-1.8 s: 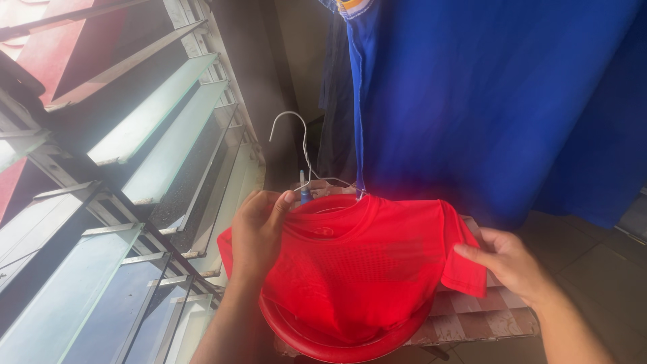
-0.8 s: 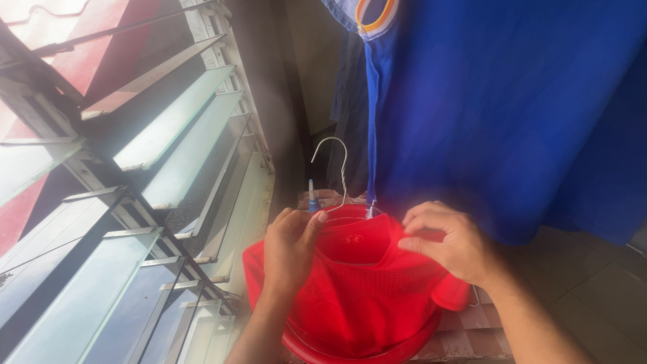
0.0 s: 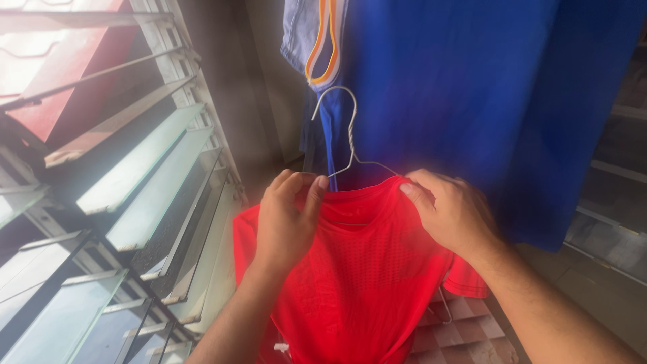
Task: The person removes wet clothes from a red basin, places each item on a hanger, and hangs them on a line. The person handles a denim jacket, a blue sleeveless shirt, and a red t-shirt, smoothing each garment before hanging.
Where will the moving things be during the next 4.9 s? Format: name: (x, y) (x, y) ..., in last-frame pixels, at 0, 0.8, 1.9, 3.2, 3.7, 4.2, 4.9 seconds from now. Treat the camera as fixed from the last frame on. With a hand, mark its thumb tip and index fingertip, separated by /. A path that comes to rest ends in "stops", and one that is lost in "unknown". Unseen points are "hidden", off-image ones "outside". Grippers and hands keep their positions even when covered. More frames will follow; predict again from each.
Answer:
red t-shirt: (354, 288) (499, 71) outside outside (502, 10) (502, 1) (499, 10)
white wire hanger: (354, 167) outside hidden outside outside outside hidden
left hand: (324, 180)/(316, 179) outside outside outside (357, 29)/(354, 40) (376, 75)/(375, 78) (373, 167)/(376, 167)
right hand: (405, 187)/(412, 185) outside outside outside outside outside/(642, 69) (612, 146)/(582, 148)

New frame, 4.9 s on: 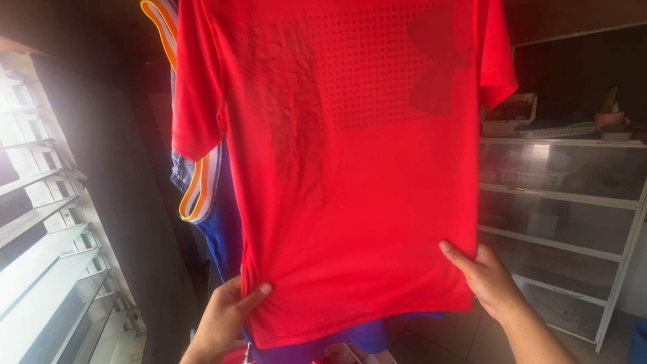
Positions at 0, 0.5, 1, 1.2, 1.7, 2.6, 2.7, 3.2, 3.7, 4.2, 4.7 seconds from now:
red t-shirt: (349, 152) (348, 149) (346, 152) (351, 149) (346, 150) (352, 155) (354, 155) (350, 150) (347, 151) (335, 153) (334, 162)
left hand: (269, 284)/(275, 280) (257, 303)/(266, 302) (263, 320)/(267, 314) (254, 319)/(262, 319) (260, 297)/(259, 278) (236, 231)/(242, 235) (228, 234)/(236, 239) (241, 243)/(240, 242) (251, 333)/(257, 325) (247, 325)/(238, 303) (224, 201)/(225, 210)
right hand: (445, 244)/(432, 242) (461, 275)/(448, 276) (459, 298)/(447, 289) (468, 297)/(458, 285) (470, 269)/(455, 253) (486, 203)/(479, 213) (484, 202)/(478, 214) (464, 215)/(460, 224) (452, 290)/(448, 296) (461, 289)/(450, 265) (473, 170)/(468, 191)

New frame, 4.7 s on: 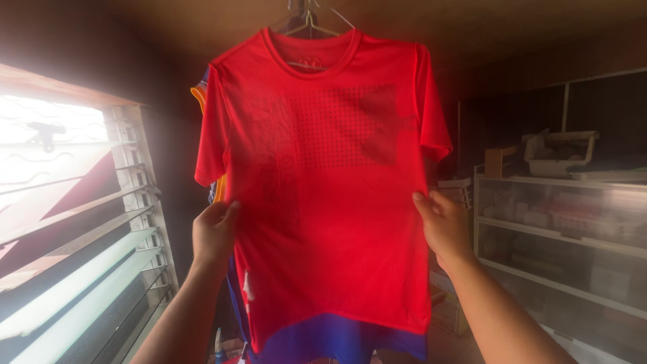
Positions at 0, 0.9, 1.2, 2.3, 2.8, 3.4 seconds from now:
left hand: (237, 204)/(238, 211) (234, 225)/(215, 197) (269, 242)/(255, 208) (228, 309)/(266, 289) (249, 304)/(284, 289) (308, 309)/(336, 298)
right hand: (415, 194)/(415, 210) (411, 221)/(428, 190) (382, 242)/(394, 205) (438, 286)/(409, 269) (442, 290)/(413, 274) (453, 295)/(430, 286)

